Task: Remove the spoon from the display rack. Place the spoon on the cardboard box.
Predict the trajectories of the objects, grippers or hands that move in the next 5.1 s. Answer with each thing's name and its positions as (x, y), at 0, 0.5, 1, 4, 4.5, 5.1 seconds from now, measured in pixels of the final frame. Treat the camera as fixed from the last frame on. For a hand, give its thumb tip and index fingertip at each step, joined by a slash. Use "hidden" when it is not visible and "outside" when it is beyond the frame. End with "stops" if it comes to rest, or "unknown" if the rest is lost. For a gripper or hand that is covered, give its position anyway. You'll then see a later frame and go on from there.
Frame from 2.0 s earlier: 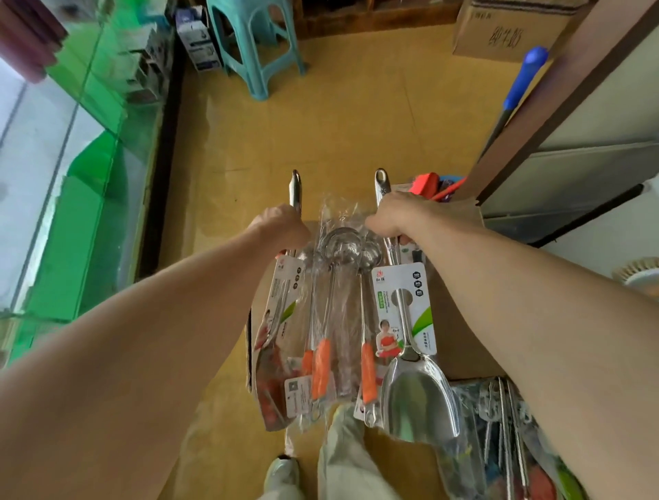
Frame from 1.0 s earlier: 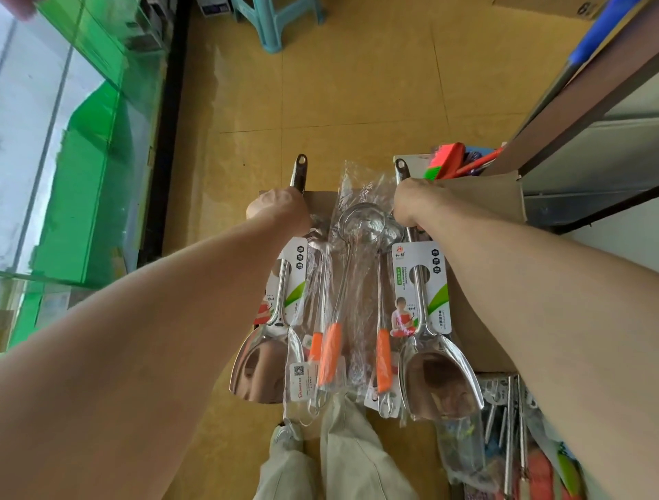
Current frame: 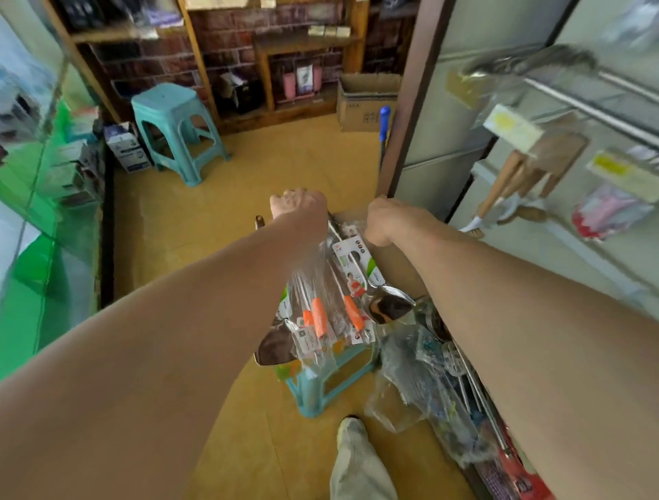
left hand: (316, 221)/(308, 208) (491, 191)/(488, 170) unknown
right hand: (377, 228)/(378, 226) (581, 243)/(574, 217) unknown

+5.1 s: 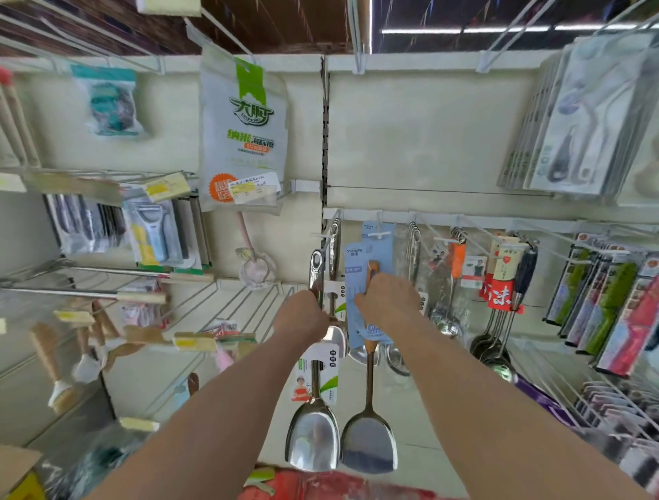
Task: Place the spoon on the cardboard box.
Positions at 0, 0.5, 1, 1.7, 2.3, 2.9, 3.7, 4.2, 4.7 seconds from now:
steel spatula with white label: (315, 366) (200, 432) outside outside outside outside outside outside outside
wooden-handled spatula with blue card: (371, 356) (280, 412) (65, 445) outside outside outside outside outside outside
left hand: (319, 314)/(317, 314) (206, 361)/(208, 357) outside outside outside outside outside outside outside
right hand: (361, 288)/(372, 293) (251, 332)/(273, 346) (30, 371)/(54, 377) outside outside outside outside outside outside

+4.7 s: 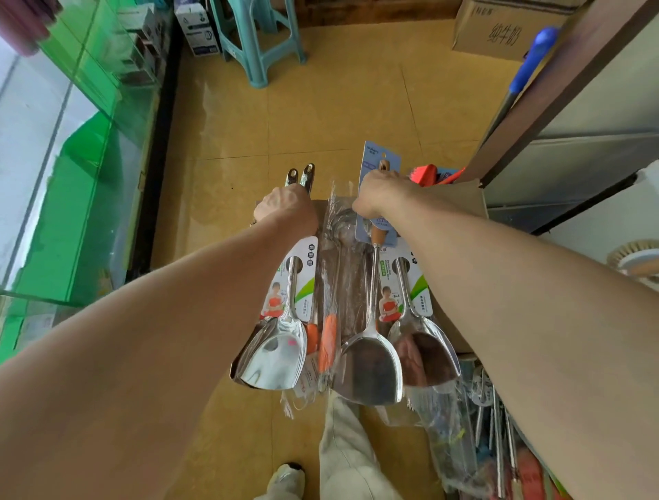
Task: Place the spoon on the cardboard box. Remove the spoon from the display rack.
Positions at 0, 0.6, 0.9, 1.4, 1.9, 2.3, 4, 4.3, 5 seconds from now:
steel spatula with white label: (292, 278) (282, 318) stops
wooden-handled spatula with blue card: (375, 273) (379, 307) stops
left hand: (294, 219)/(296, 212) (333, 234)/(333, 220) (412, 269)/(403, 228) unknown
right hand: (370, 203)/(376, 193) (388, 261)/(401, 244) (532, 336)/(549, 285) unknown

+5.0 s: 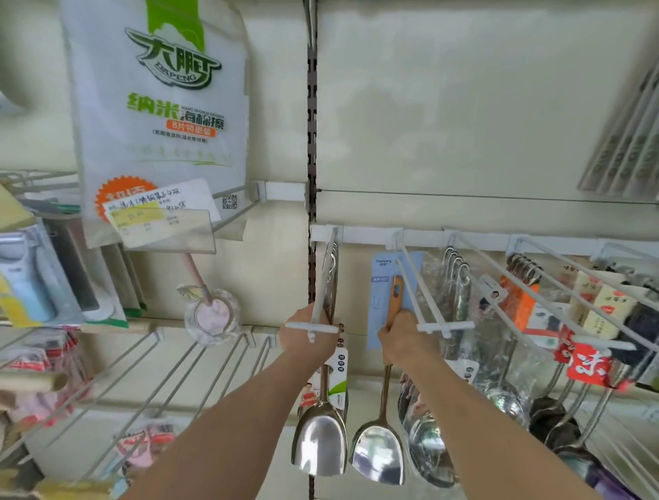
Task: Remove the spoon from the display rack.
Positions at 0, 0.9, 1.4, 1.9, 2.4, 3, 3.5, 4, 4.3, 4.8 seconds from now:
steel spatula with white label: (325, 366) (308, 478) outside outside outside hidden hidden hidden outside outside
wooden-handled spatula with blue card: (387, 371) (412, 483) outside outside outside outside outside outside outside outside
left hand: (344, 321)/(334, 317) (319, 407)/(313, 412) (307, 483)/(297, 480) outside outside unknown
right hand: (386, 323)/(388, 331) (404, 399)/(414, 399) (415, 480)/(433, 490) outside outside outside outside outside outside outside

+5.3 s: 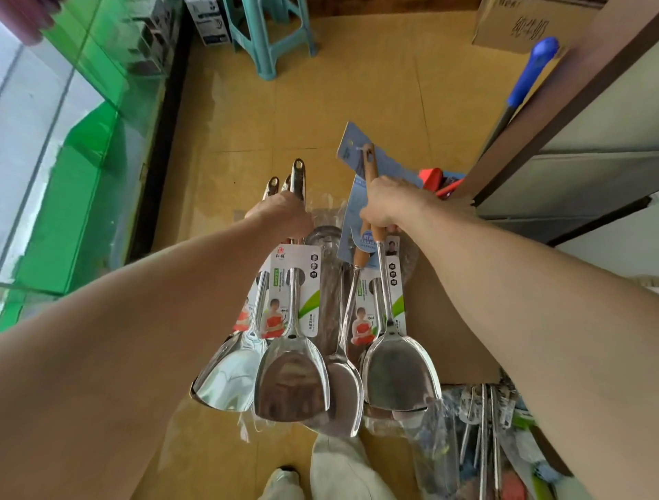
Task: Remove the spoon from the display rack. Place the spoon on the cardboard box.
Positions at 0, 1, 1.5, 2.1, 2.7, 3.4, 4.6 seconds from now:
steel spatula with white label: (293, 289) (306, 294) (307, 309) (307, 309) hidden hidden hidden
wooden-handled spatula with blue card: (383, 273) (388, 276) (393, 305) outside hidden hidden hidden
left hand: (300, 222)/(289, 222) (288, 242)/(289, 237) (304, 259)/(304, 253) (378, 456)/outside unknown
right hand: (374, 215)/(378, 200) (387, 235)/(391, 214) (395, 286)/(403, 262) outside unknown

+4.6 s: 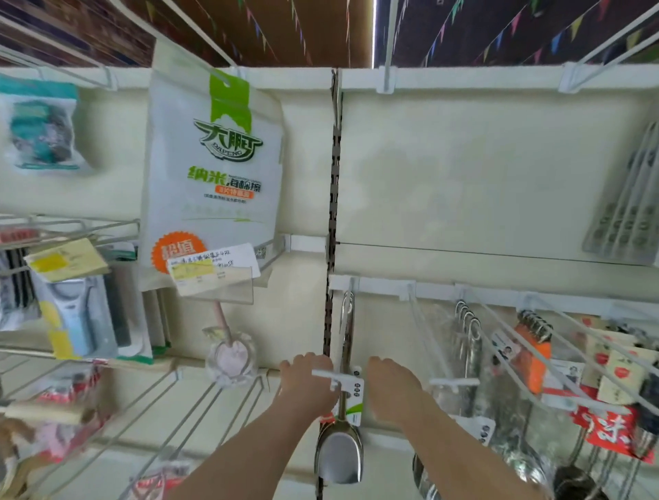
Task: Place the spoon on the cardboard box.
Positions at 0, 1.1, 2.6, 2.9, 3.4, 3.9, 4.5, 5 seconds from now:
steel spatula with white label: (345, 392) (338, 402) outside (302, 491) (296, 456) (299, 481) outside outside
steel spatula with white label: hidden hidden (343, 386) (343, 386) (344, 378) (344, 414) outside outside
left hand: (334, 376)/(324, 360) (346, 354)/(342, 359) (283, 464)/(269, 467) (302, 418)/(290, 426) (299, 400)/(289, 405) (303, 412)/(292, 417) (310, 492)/outside outside
right hand: (377, 383)/(373, 371) (370, 379)/(364, 368) (361, 416)/(352, 399) (347, 374)/(351, 360) (341, 348)/(343, 348) (342, 369)/(345, 377) (340, 457)/(349, 452) outside

